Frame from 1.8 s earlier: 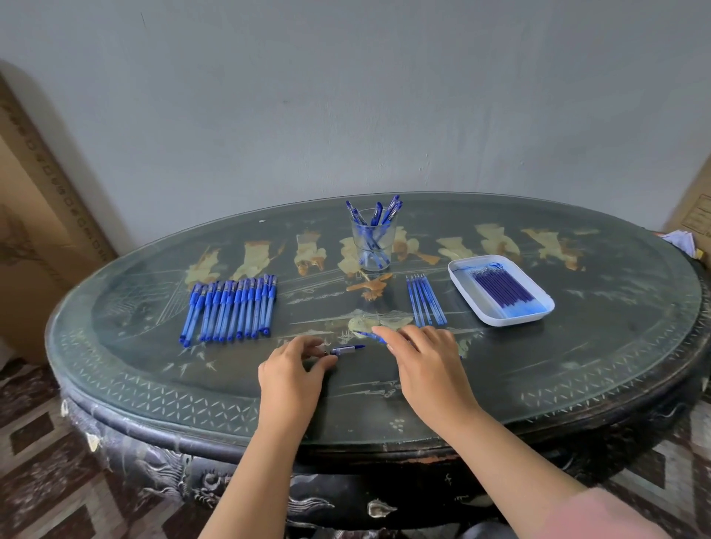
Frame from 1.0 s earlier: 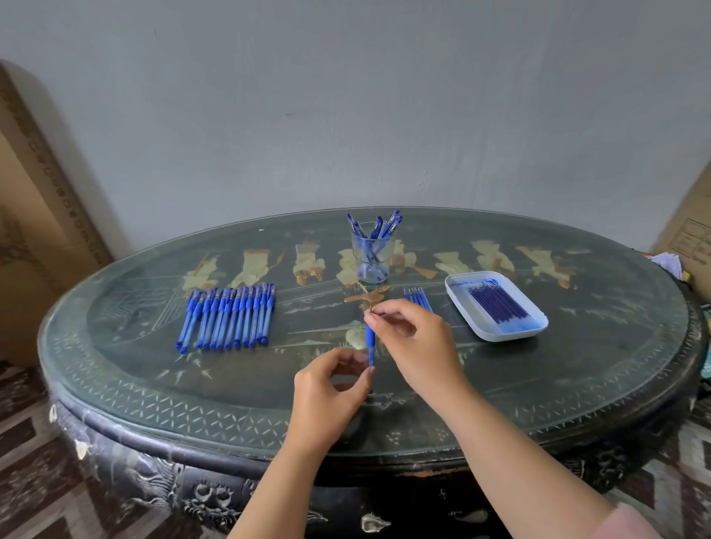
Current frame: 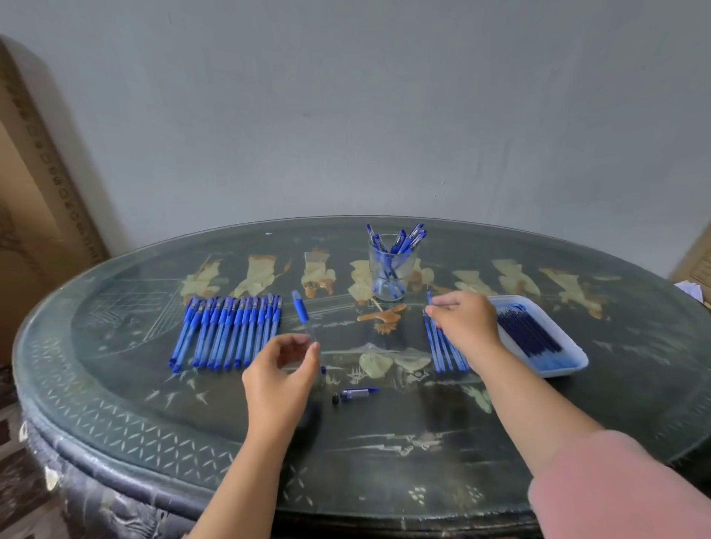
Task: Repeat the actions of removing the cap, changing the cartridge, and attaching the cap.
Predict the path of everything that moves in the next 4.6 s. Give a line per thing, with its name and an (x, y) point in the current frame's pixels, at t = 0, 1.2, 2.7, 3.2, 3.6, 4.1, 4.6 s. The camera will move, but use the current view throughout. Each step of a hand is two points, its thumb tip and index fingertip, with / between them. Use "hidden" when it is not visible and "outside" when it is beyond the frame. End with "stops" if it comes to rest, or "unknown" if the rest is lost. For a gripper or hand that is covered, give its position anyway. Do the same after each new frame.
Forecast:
blue pen with clear barrel: (308, 331) (312, 332) (313, 366) (314, 365) (310, 368) (307, 363) (313, 364)
small metal pen tip: (336, 400) (336, 400) (336, 400) (336, 400) (336, 400) (338, 395) (314, 316)
pale blue ink cartridge: (433, 317) (431, 342) (431, 342) (431, 342) (431, 342) (431, 342) hidden
dark blue ink cartridge: hidden hidden (337, 270) (324, 266) (307, 321) (305, 320) hidden
left hand: (315, 346)/(310, 342) (318, 351)/(313, 346) (315, 391)/(314, 380) stops
right hand: (429, 309)/(429, 305) (525, 347)/(522, 355) (330, 280)/(331, 277) (317, 281)/(318, 280) (303, 337)/(306, 331) (334, 387)/(336, 379) (314, 314)/(315, 315)

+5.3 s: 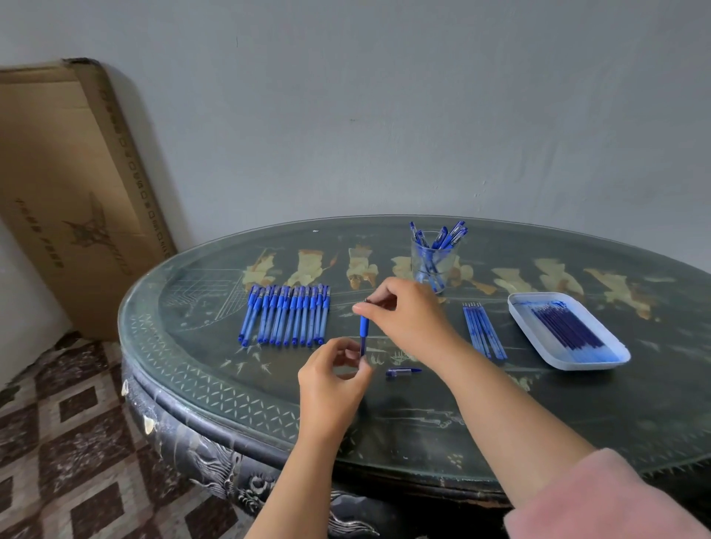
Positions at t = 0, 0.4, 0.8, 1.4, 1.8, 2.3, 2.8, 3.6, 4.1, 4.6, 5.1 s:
blue pen with clear barrel: (363, 342) (361, 342) (364, 341) (364, 341) (365, 342) (367, 342) (370, 344) (370, 341) (406, 296) (460, 224) (439, 249)
clear pen cap with blue clip: (403, 372) (403, 372) (403, 372) (403, 372) (403, 372) (400, 372) (376, 289) (369, 304) (423, 258) (481, 195) (450, 232)
left hand: (364, 366)/(362, 355) (363, 366)/(363, 356) (365, 367)/(364, 356) (365, 367)/(365, 358) (365, 366)/(366, 356) (369, 369)/(370, 359) (373, 368)/(377, 351) (376, 369)/(377, 346) (345, 341)/(351, 338) (235, 309)/(242, 307) (235, 308)/(243, 309)
right hand: (355, 306)/(364, 309) (357, 306)/(370, 303) (363, 307)/(359, 297) (356, 307)/(367, 302) (363, 304)/(367, 309) (396, 377)/(391, 367) (364, 299)/(372, 287) (359, 317)/(372, 311) (413, 269)/(421, 260) (477, 200)/(490, 195) (441, 242)/(450, 251)

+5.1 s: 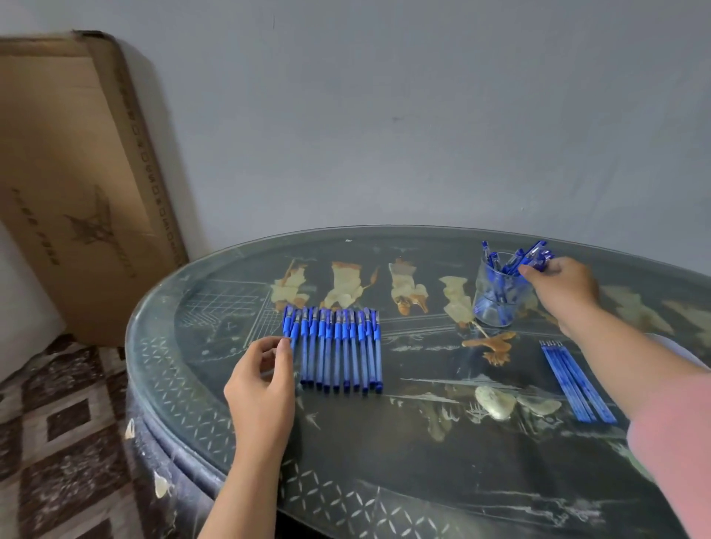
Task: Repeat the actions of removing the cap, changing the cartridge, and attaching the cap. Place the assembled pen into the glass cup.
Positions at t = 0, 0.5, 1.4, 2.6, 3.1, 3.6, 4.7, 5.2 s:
blue pen with clear barrel: (378, 351) (378, 351) (415, 342) (534, 457) (574, 431) (536, 438) (536, 444) (529, 442)
clear pen cap with blue clip: (374, 319) (374, 319) (398, 317) (479, 446) (447, 414) (479, 437) stops
small metal pen tip: hidden hidden hidden hidden (529, 418) (487, 429) (498, 439) (492, 440)
left hand: (280, 343)/(289, 345) (277, 345)/(287, 346) (278, 344)/(284, 345) (484, 440)/(490, 472) (445, 413)/(459, 455) (465, 439)/(458, 421) (516, 457)/(497, 427) (496, 440)/(485, 453)
right hand: (520, 268)/(530, 278) (398, 336)/(396, 347) (421, 357)/(420, 363) (540, 456)/(522, 450) (566, 432)/(549, 430) (541, 445)/(535, 437) (543, 451)/(524, 441) (531, 452)/(524, 439)

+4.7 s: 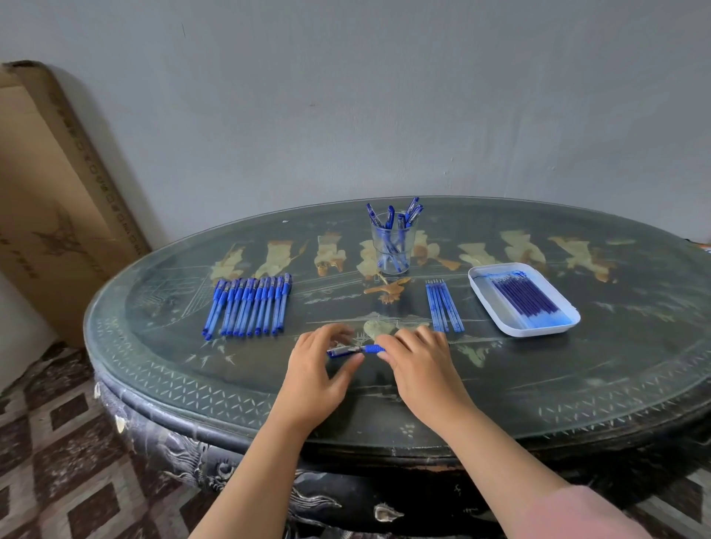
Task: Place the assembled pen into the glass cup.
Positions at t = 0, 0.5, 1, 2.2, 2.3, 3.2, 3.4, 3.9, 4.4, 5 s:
blue pen with clear barrel: (384, 349) (382, 350) (376, 347) (380, 341) (380, 341) (341, 338) (337, 340) (284, 305) (292, 305) (292, 305)
small metal pen tip: (354, 349) (352, 351) (333, 347) (355, 371) stops
pale blue ink cartridge: hidden hidden hidden (357, 338) (357, 337) (326, 292) (361, 224) (427, 282) (424, 305) (417, 302)
left hand: (363, 358)/(354, 340) (348, 348)/(345, 360) (330, 342)/(333, 349) (342, 370)/(354, 350) (342, 370)/(354, 350) (345, 362)/(338, 353) (338, 367)/(334, 356) (292, 312)/(292, 314) (301, 315)/(299, 318) (301, 316)/(299, 318)
right hand: (387, 352)/(381, 350) (384, 356)/(381, 349) (405, 365)/(372, 338) (406, 358)/(376, 330) (405, 358)/(377, 330) (324, 281)/(320, 280) (410, 178)/(397, 177) (428, 277)/(430, 272) (423, 296)/(434, 294) (464, 277)/(457, 287)

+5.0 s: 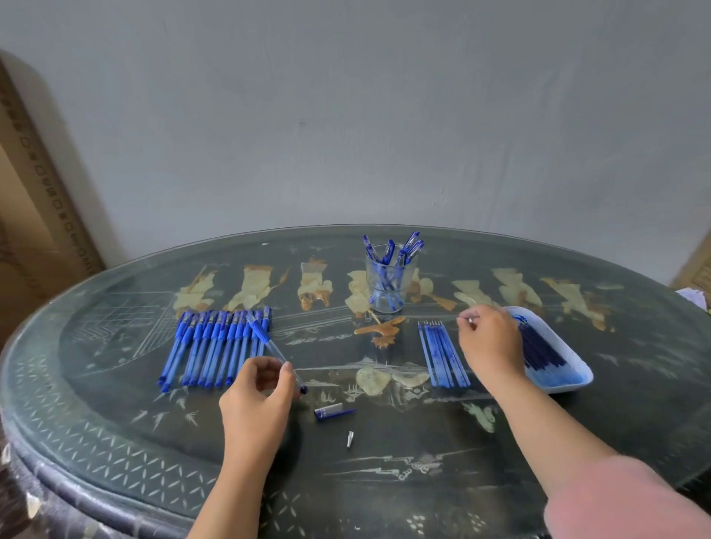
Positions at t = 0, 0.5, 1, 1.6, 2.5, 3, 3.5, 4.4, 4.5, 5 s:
blue pen with clear barrel: (277, 353) (289, 356) (303, 385) (310, 389) (300, 387) (304, 388) (309, 388) stops
small metal pen tip: (350, 439) (350, 439) (350, 439) (350, 439) (351, 439) (304, 340) (305, 344) (305, 351) (308, 351) (310, 355)
dark blue ink cartridge: hidden hidden (362, 293) (327, 289) (297, 340) (302, 346) hidden hidden hidden hidden
left hand: (287, 367)/(285, 370) (302, 379)/(299, 379) (307, 416)/(305, 410) (311, 419)/(310, 410) stops
right hand: (468, 322)/(462, 334) (537, 359)/(533, 361) (353, 313)/(348, 316) (320, 310)/(322, 311) (350, 436)/(348, 437) (314, 346)/(304, 340) (306, 340)/(300, 334) (300, 353)/(307, 345) (294, 349)/(319, 340) (297, 359)/(311, 353)

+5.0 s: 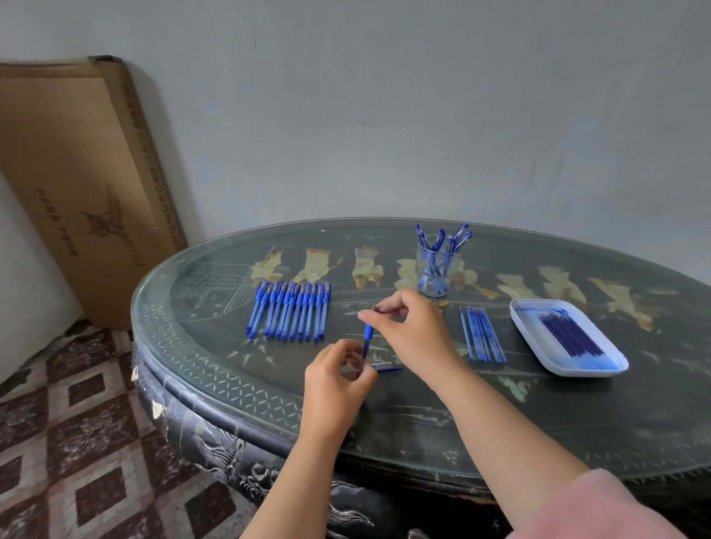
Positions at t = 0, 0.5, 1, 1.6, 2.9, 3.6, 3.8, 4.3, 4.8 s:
blue pen with clear barrel: (367, 345) (367, 343) (355, 333) (370, 340) (371, 339) (450, 228) (440, 247) hidden hidden
clear pen cap with blue clip: (388, 368) (388, 368) (379, 368) (373, 278) (373, 300) (469, 200) (451, 220) hidden hidden
small metal pen tip: (372, 312) (371, 306) (350, 299) (371, 304) hidden hidden hidden hidden hidden
left hand: (367, 368)/(367, 355) (367, 367)/(366, 355) (361, 357)/(359, 350) (370, 366)/(372, 354) (372, 367)/(373, 352) (232, 300)/(237, 298) (234, 303)/(238, 301) stops
right hand: (362, 314)/(372, 312) (371, 308)/(369, 313) (384, 371)/(378, 362) (369, 283)/(371, 280) (368, 306)/(376, 307) (469, 205)/(475, 204) (450, 226)/(457, 227) (394, 263)/(397, 259) (331, 313)/(329, 319)

